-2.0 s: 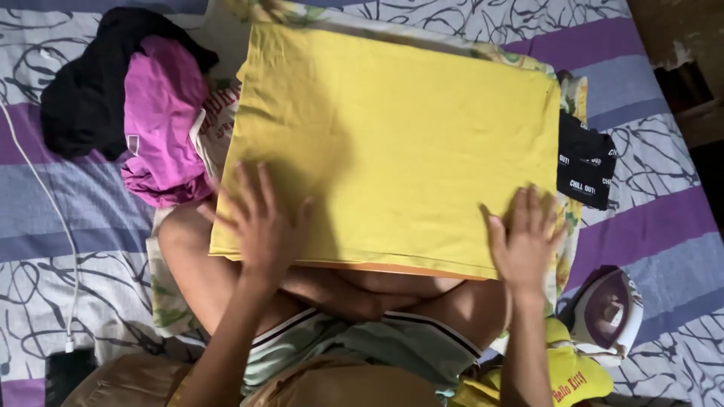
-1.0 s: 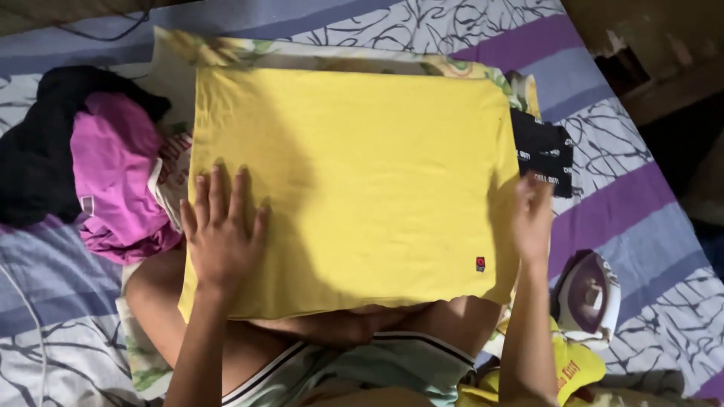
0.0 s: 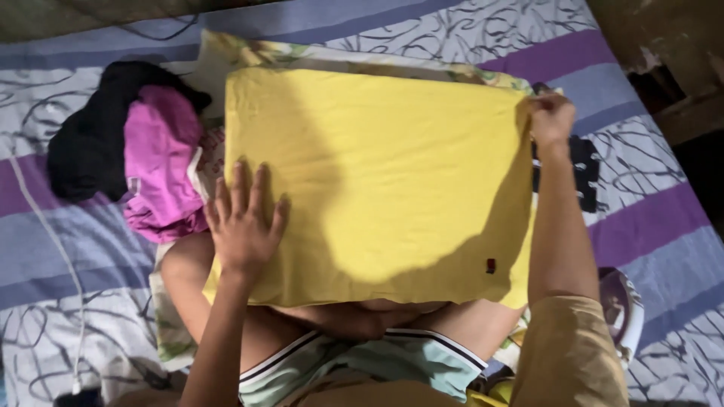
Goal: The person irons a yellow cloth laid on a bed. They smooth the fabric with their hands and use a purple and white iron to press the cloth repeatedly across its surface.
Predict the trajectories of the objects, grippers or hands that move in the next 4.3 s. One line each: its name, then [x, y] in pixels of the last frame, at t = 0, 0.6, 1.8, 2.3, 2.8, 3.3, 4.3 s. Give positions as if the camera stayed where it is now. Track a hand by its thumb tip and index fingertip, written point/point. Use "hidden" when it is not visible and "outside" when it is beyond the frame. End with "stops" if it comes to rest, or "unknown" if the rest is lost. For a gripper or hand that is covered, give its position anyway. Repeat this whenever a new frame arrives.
purple and white iron: [621, 312] [621, 312] [621, 312] [621, 312] [613, 317] [607, 320] [592, 279]
left hand: [286, 204]/[263, 166] [284, 207]/[263, 170] [365, 234]/[359, 196] [280, 231]/[248, 190] [374, 262]/[366, 217] [372, 264]/[362, 220] [338, 250]/[325, 214]
right hand: [532, 97]/[534, 96] [422, 180]/[434, 153] [393, 237]/[405, 197] [607, 267]/[622, 305] unknown

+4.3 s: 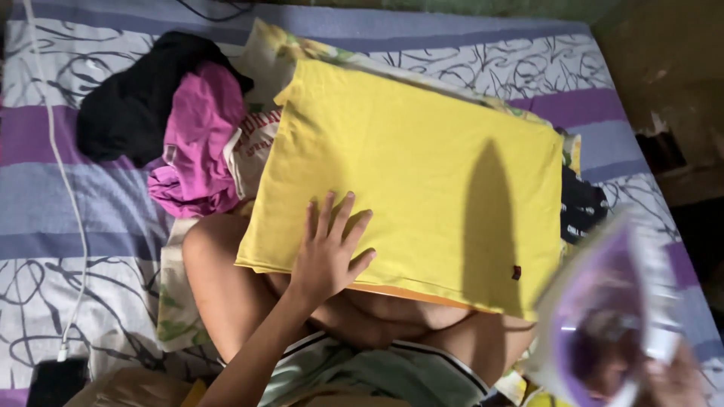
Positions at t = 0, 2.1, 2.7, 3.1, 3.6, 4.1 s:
purple and white iron: [608, 317] [375, 276] [445, 283] [457, 268] [445, 262] [467, 260]
left hand: [375, 250]/[370, 213] [352, 260]/[351, 215] [448, 292]/[447, 244] [471, 286]/[455, 237] [444, 270]/[447, 245] [417, 252]/[411, 211]
right hand: [632, 369]/[626, 344] [435, 330]/[455, 330] [458, 285]/[468, 230] [466, 266]/[474, 219] [450, 254]/[465, 209] [470, 243]/[482, 209]

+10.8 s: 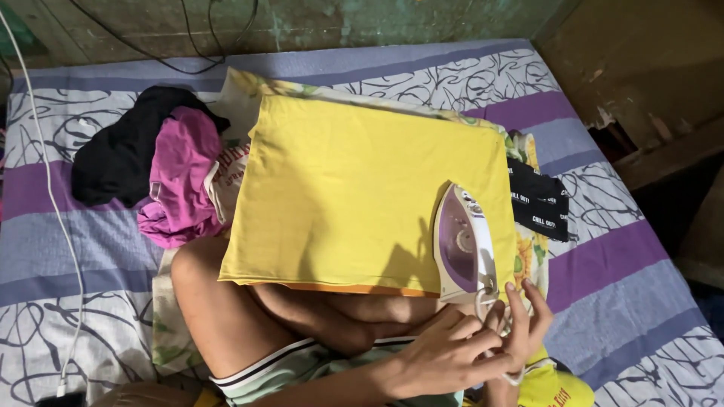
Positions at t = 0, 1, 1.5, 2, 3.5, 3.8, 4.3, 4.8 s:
purple and white iron: [465, 245] [460, 250] [458, 249] [457, 248] [474, 243] [477, 227] [491, 223] [466, 235]
left hand: [519, 366]/[516, 338] [479, 360]/[498, 358] [520, 388]/[520, 377] [437, 366]/[414, 352] [405, 256]/[395, 218] stops
right hand: [501, 299]/[515, 285] [456, 231]/[470, 200] [457, 231]/[468, 200] [458, 228]/[466, 198] [472, 220]/[483, 196] [472, 205]/[481, 181] [483, 200]/[493, 175] [481, 201]/[490, 175]

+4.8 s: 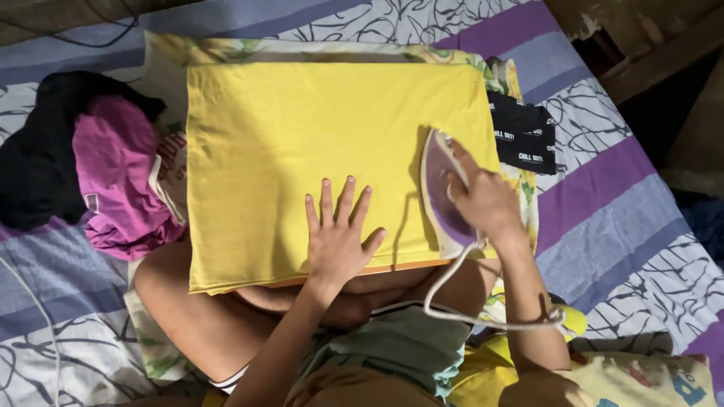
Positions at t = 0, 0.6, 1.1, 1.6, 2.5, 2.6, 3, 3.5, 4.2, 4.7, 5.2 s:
purple and white iron: [451, 194] [487, 184] [452, 189] [471, 138] [467, 117] [465, 116] [462, 117] [454, 120] [453, 121] [462, 119] [460, 126]
left hand: [386, 231]/[369, 190] [381, 233]/[365, 192] [371, 213]/[355, 173] [372, 210]/[356, 169] [377, 209]/[355, 170] [383, 196]/[361, 162] [405, 154]/[394, 121] stops
right hand: [464, 160]/[471, 127] [474, 163]/[478, 130] [442, 175]/[440, 142] [460, 118]/[463, 90] [459, 83]/[462, 60] [457, 86]/[458, 62] [452, 92]/[451, 66] [448, 106]/[437, 76] [445, 105]/[434, 73] [452, 92]/[456, 68] [446, 106]/[444, 80]

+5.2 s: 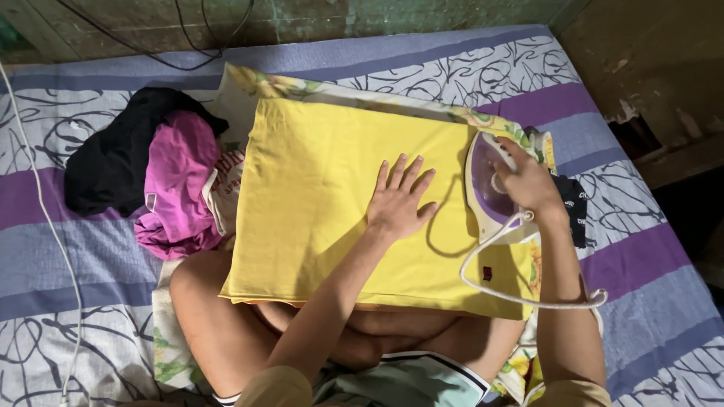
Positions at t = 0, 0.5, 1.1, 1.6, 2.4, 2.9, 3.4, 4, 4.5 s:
purple and white iron: [498, 187] [493, 200] [501, 182] [488, 212] [482, 200] [489, 172] [488, 183] [492, 212] [488, 229]
right hand: [488, 167]/[488, 143] [486, 175]/[489, 152] [495, 155]/[500, 136] [484, 180]/[487, 154] [482, 177]/[483, 153] [480, 144]/[488, 123] [484, 157]/[488, 135] [492, 190]/[493, 164] [481, 211]/[480, 179]

